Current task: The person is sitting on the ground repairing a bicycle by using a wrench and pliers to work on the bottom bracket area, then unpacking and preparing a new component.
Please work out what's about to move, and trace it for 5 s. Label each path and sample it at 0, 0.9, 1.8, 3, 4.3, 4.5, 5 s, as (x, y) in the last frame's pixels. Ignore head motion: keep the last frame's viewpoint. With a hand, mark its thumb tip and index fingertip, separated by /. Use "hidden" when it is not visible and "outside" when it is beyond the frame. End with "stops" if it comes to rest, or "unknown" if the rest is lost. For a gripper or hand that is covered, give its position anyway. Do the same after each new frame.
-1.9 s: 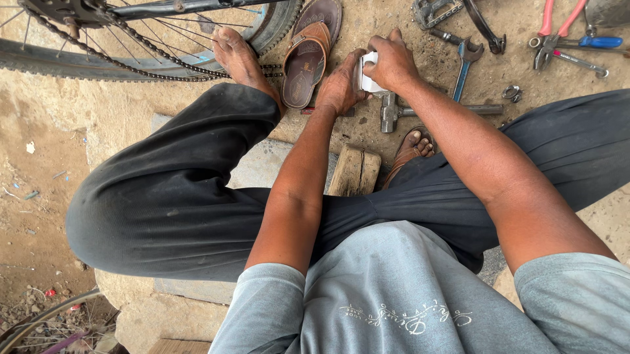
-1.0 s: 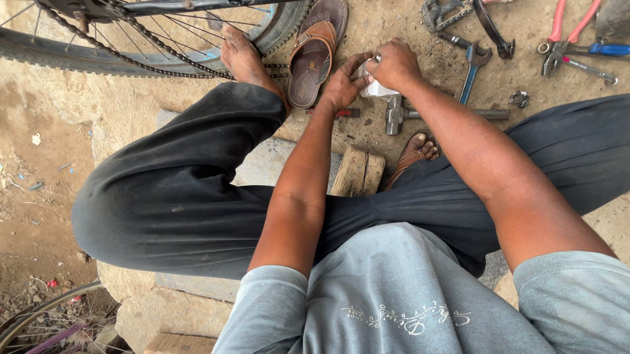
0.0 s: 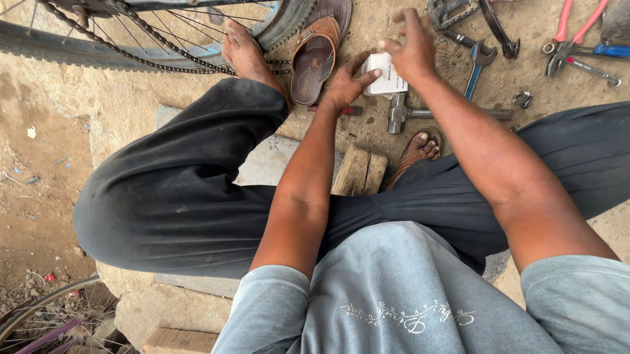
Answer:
small white cardboard box: (385, 75) (385, 74) (376, 78) (388, 76) (401, 75) (397, 74) (378, 76)
small plastic packet of metal parts: hidden hidden hidden (384, 72) (409, 40) (397, 39) (351, 90)
thin white stick with red tip: hidden hidden (408, 53) (430, 35) hidden hidden hidden
left hand: (380, 73)/(365, 54) (370, 72)/(362, 76) (364, 73)/(355, 75) (385, 84)/(376, 56) (398, 78)/(383, 25) (397, 51)/(389, 34) (347, 51)/(346, 63)
right hand: (381, 50)/(392, 25) (393, 58)/(403, 47) (380, 103)/(378, 51) (397, 72)/(395, 64) (436, 26)/(438, 18) (411, 40)/(420, 25) (374, 71)/(389, 49)

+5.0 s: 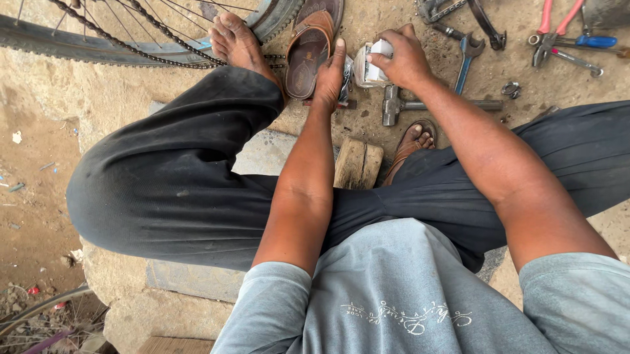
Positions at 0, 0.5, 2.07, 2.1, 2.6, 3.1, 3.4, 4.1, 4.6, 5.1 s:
small plastic packet of metal parts: (345, 81) (351, 102) (352, 91) (351, 92) (348, 94) (354, 86) (345, 98) stops
white Shogan cardboard box: hidden hidden hidden hidden hidden outside outside outside (404, 50) (398, 54)
left hand: (342, 39)/(340, 55) (368, 79)/(363, 82) (379, 71)/(356, 68) (381, 71)/(356, 68) (379, 73)/(355, 73) (372, 85)/(359, 70) (365, 85)/(348, 69) (376, 66)/(347, 58) (395, 21)/(402, 27) (398, 46)/(396, 31)
right hand: (368, 59)/(382, 37) (366, 59)/(377, 42) outside outside outside outside outside outside (398, 55)/(423, 23) (414, 56)/(418, 41)

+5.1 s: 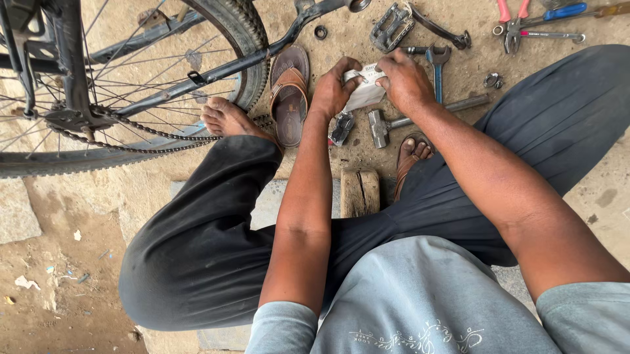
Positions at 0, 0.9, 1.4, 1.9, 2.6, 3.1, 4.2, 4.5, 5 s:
white Shogan cardboard box: (365, 87) (377, 84) (367, 96) (386, 89) (388, 94) (371, 85) (370, 69) (370, 74) (358, 93)
thin white stick with red tip: hidden hidden (391, 62) hidden hidden hidden (365, 91) (379, 85) (405, 73)
left hand: (362, 80)/(357, 68) (364, 71)/(358, 67) (355, 84)/(351, 80) (379, 94)/(374, 86) (374, 94)/(370, 85) (361, 78)/(350, 70) (361, 89)/(346, 68) (373, 98)/(352, 66) (349, 108)/(361, 83)
right hand: (379, 84)/(379, 70) (380, 81)/(377, 61) (377, 76)/(373, 65) (391, 86)/(399, 80) (401, 85)/(399, 82) (391, 60)/(390, 55) (367, 102)/(372, 99) (389, 70)/(395, 62) (360, 102)/(373, 79)

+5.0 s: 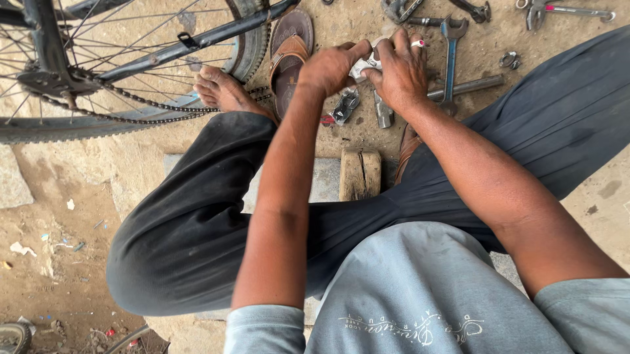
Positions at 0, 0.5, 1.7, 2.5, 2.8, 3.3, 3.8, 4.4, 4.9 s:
white Shogan cardboard box: (365, 65) (368, 62) (367, 57) (363, 61) (363, 67) (363, 73) (366, 71) (369, 71) (379, 67)
thin white stick with red tip: (417, 44) (413, 38) (423, 28) (409, 26) (406, 31) (399, 41) (399, 48) (406, 56) hidden
left hand: (354, 81)/(369, 54) (342, 69)/(337, 66) (370, 76)/(355, 45) (349, 79)/(350, 53) (369, 85)/(354, 57) (370, 88)/(356, 58) (369, 90)/(357, 60) (361, 88)/(354, 57) (354, 78)/(351, 55)
right hand: (366, 76)/(382, 49) (379, 78)/(381, 40) (377, 45)/(375, 34) (377, 69)/(373, 38) (381, 74)/(369, 50) (383, 75)/(376, 48) (386, 73)/(382, 59) (371, 97)/(379, 50) (379, 87)/(388, 89)

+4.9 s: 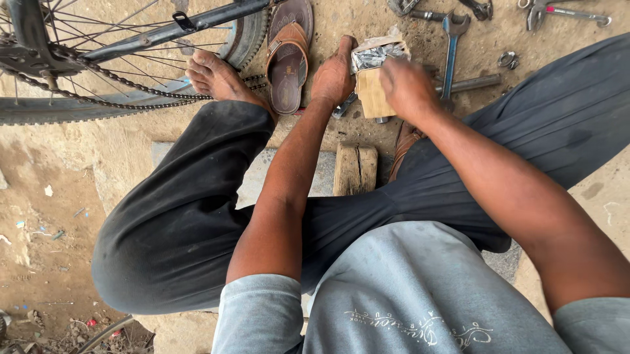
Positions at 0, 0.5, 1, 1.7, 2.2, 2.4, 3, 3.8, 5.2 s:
white Shogan cardboard box: (379, 61) (375, 57) (374, 34) (374, 45) outside outside outside hidden hidden
dark metal axle: hidden (387, 48) (498, 25) outside outside outside outside (403, 40) (371, 71)
long clear plastic sleeve: hidden (387, 48) (500, 11) outside outside outside outside (394, 44) (365, 72)
left hand: (354, 71)/(352, 48) (359, 70)/(352, 40) (387, 54)/(367, 38) (391, 44)/(378, 12) outside outside (445, 28)/(442, 22) (383, 47)/(372, 37) (361, 68)/(369, 52)
right hand: (380, 82)/(388, 85) (394, 53)/(403, 58) outside/(479, 14) outside outside outside outside (431, 7)/(418, 24) (383, 56)/(377, 70)

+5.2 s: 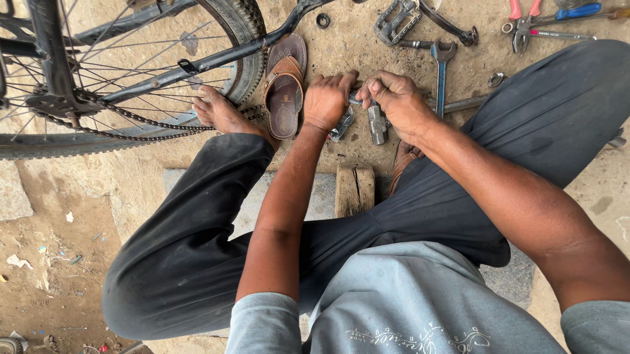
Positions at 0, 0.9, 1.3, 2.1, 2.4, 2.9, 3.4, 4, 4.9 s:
small plastic packet of metal parts: (343, 124) (343, 124) (343, 124) (342, 117) (342, 117) (347, 79) (349, 77) (348, 81) (329, 54)
dark metal axle: (356, 97) (351, 86) (358, 77) (416, 36) (417, 34) (414, 26) stops
long clear plastic sleeve: (356, 97) (363, 73) (330, 68) (317, 58) (317, 58) (317, 58) (317, 58) (317, 58) hidden
left hand: (353, 93)/(359, 79) (341, 88)/(336, 76) (302, 79)/(300, 72) (345, 131)/(330, 121) (337, 123)/(336, 116) (352, 89)/(334, 70) (349, 88)/(342, 75) (349, 91)/(342, 85) (326, 79)/(319, 69)
right hand: (369, 83)/(365, 96) (365, 82)/(375, 80) (386, 75)/(389, 78) (417, 48)/(421, 48) (417, 53)/(424, 48) (352, 68)/(353, 72) (353, 60)/(353, 69) (354, 64)/(357, 55) (387, 49)/(391, 43)

